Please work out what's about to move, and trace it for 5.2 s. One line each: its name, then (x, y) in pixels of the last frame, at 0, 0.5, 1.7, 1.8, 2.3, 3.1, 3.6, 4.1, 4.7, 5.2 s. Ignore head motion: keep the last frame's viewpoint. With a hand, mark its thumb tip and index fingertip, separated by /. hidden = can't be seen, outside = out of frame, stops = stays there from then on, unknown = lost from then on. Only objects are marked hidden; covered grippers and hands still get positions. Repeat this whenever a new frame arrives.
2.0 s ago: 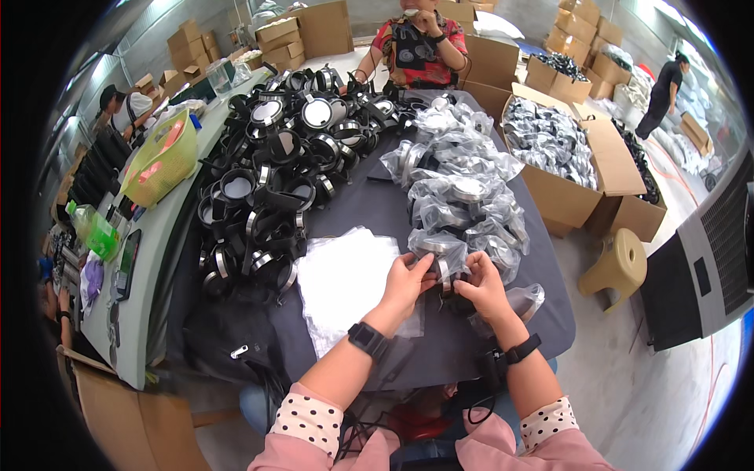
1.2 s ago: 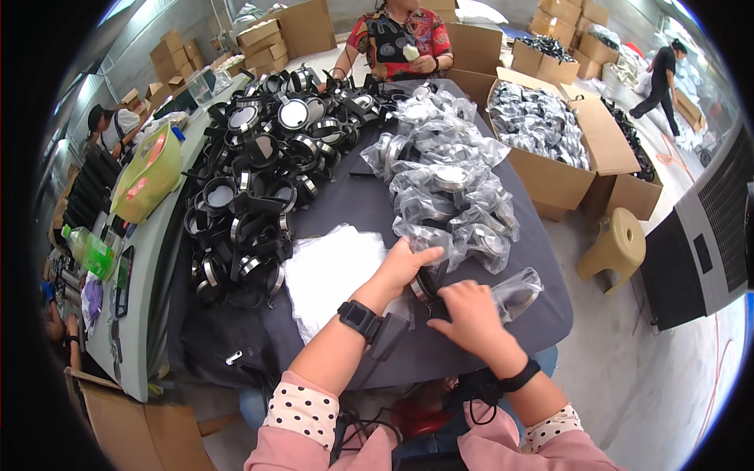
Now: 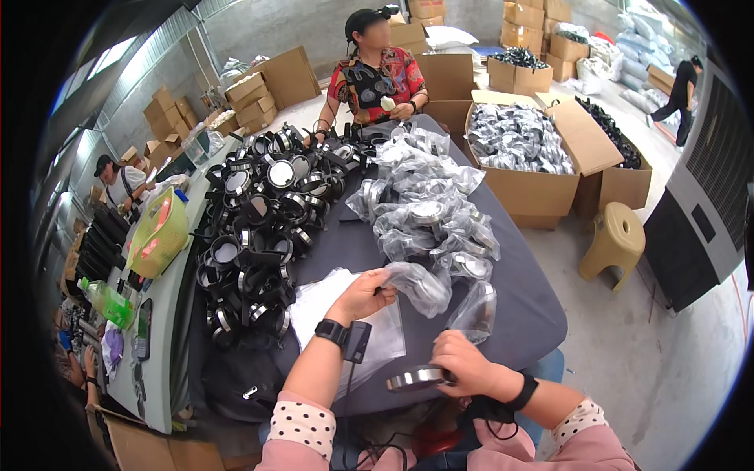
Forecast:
black and steel pot lid with handle: (418, 378) (460, 341) (417, 298) (414, 305) (406, 299) (395, 326) (374, 324) (353, 333) (358, 324) (425, 246)
pot lid wrapped in clear plastic: (418, 286) (429, 287) (436, 263) stops
clear plastic bag: hidden hidden (353, 322) (354, 322) (358, 336) (361, 342) (360, 341) (357, 338) (360, 329) (424, 249)
left hand: (388, 271)/(397, 276) (382, 271)/(380, 260) (382, 323)/(377, 320) (379, 322)/(374, 319) (378, 334)/(376, 333) (359, 327)/(358, 326) (372, 328)/(374, 326) (343, 326)/(341, 312) (351, 332)/(345, 317) (359, 340)/(352, 321)
right hand: (437, 384)/(432, 366) (485, 334)/(479, 331) (428, 319)/(440, 303) (427, 323)/(437, 306) (421, 318)/(428, 303) (415, 338)/(414, 322) (387, 339)/(381, 312) (381, 341)/(384, 325) (370, 332)/(370, 305) (442, 259)/(439, 242)

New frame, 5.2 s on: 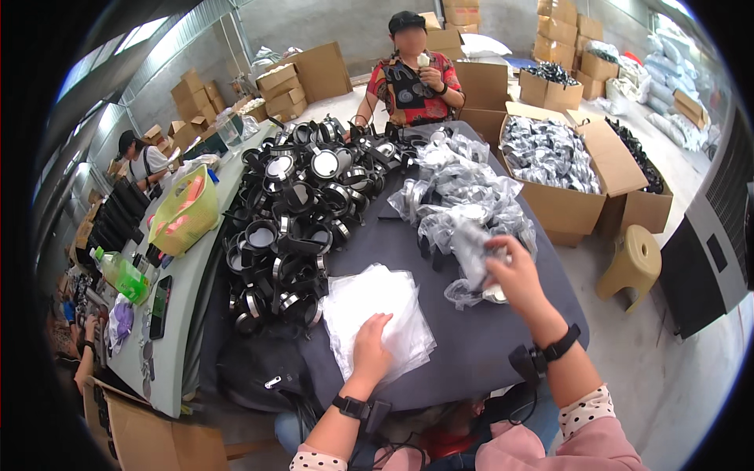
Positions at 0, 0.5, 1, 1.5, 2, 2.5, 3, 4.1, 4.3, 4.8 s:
black and steel pot lid with handle: hidden (312, 312) (312, 312) (324, 315) (494, 327) (456, 317) (456, 317) (456, 317) (456, 317) (450, 318)
clear plastic bag: hidden hidden (399, 326) (405, 320) (402, 329) (405, 331) (407, 335) (397, 339) (406, 327) (378, 321)
left hand: (394, 336)/(389, 316) (415, 348)/(412, 327) (425, 334)/(418, 324) (423, 327)/(419, 315) (421, 325)/(416, 324) (421, 326)/(416, 326) (427, 323)/(421, 323) (414, 325)/(411, 325) (412, 324)/(410, 323) (387, 318)/(384, 317)
right hand: (488, 263)/(487, 247) (428, 282)/(428, 273) (433, 335)/(433, 327) (336, 322)/(326, 316) (492, 344)/(501, 329) (535, 333)/(542, 322) (498, 355)/(502, 342) (585, 331)/(600, 312) (491, 342)/(506, 310) (438, 346)/(449, 341)

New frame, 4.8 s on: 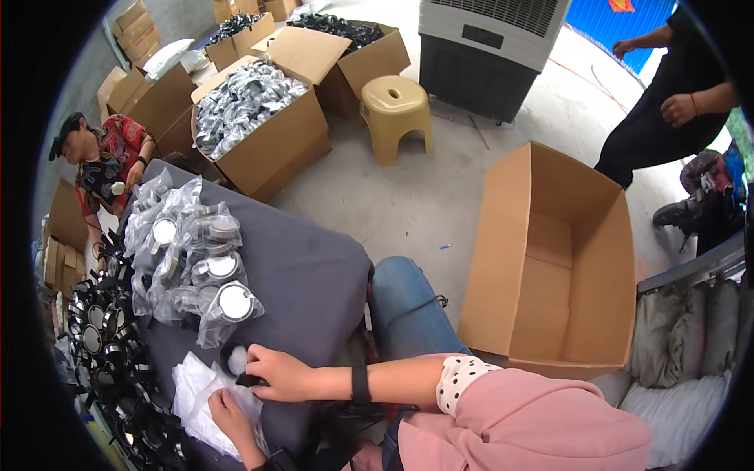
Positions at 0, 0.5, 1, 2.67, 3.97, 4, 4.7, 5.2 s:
clear plastic bag: (224, 403) (225, 406) (226, 403) (230, 405) (228, 404) (228, 405) (240, 397) (239, 401)
empty open cardboard box: (554, 259) (554, 259) (557, 247) (561, 302) (523, 249) (523, 248) (507, 257) (447, 297)
left hand: (226, 394)/(223, 394) (233, 396)/(232, 397) (236, 389)/(236, 393) stops
right hand: (254, 390)/(255, 378) (327, 294)/(323, 271) (506, 259)/(515, 248) (526, 369)/(533, 361) (497, 317)/(501, 307) (494, 320)/(498, 309) (517, 348)/(520, 340) (258, 397)/(243, 379)

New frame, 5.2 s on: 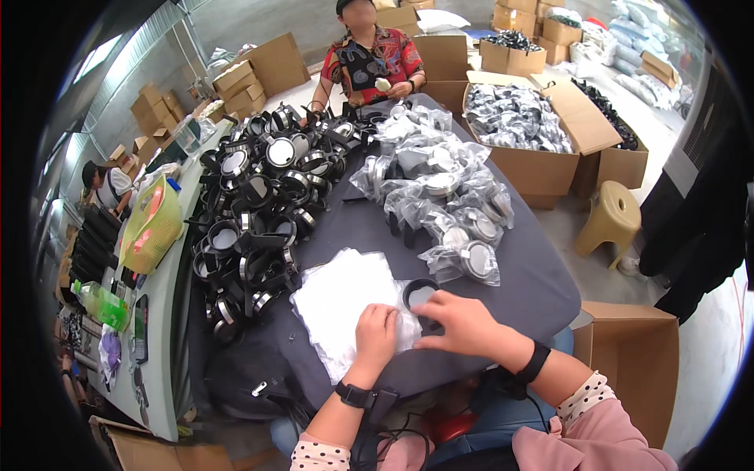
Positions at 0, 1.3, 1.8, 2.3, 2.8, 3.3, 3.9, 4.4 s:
black and steel pot lid with handle: (422, 298) (412, 312) (393, 306) (386, 302) (398, 297) (443, 210) (432, 177) hidden
clear plastic bag: (382, 320) (376, 329) (378, 318) (385, 315) (398, 304) (430, 226) (426, 182) hidden
left hand: (396, 314)/(394, 313) (379, 316)/(378, 314) (396, 316)/(395, 310) (392, 339)/(360, 312) (392, 313)/(385, 308) (399, 336)/(398, 330) (383, 328)/(370, 307) (383, 329)/(372, 317)
right hand: (426, 334)/(427, 312) (442, 329)/(434, 306) (410, 326)/(400, 290) (409, 324)/(419, 311) (401, 333)/(414, 335) (436, 249)/(438, 257) (448, 202)/(447, 193) (528, 200)/(531, 197)

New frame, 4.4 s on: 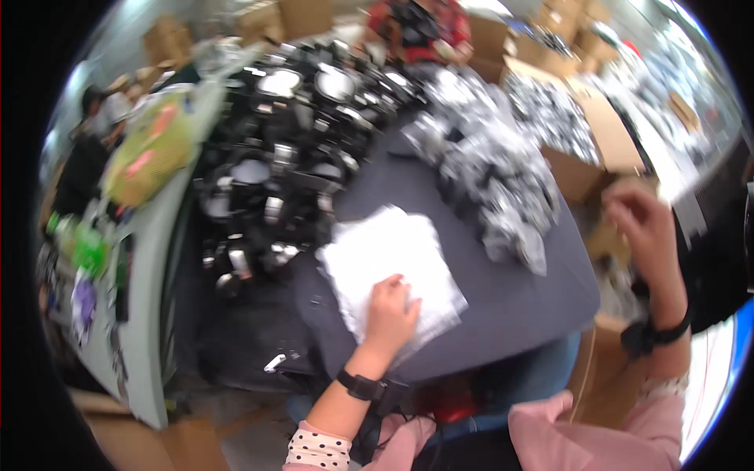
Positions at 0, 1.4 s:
empty open cardboard box: (607, 371) (587, 400)
left hand: (413, 303)/(403, 288) (399, 286)/(395, 276)
right hand: (609, 203)/(608, 200) (506, 438)/(500, 442)

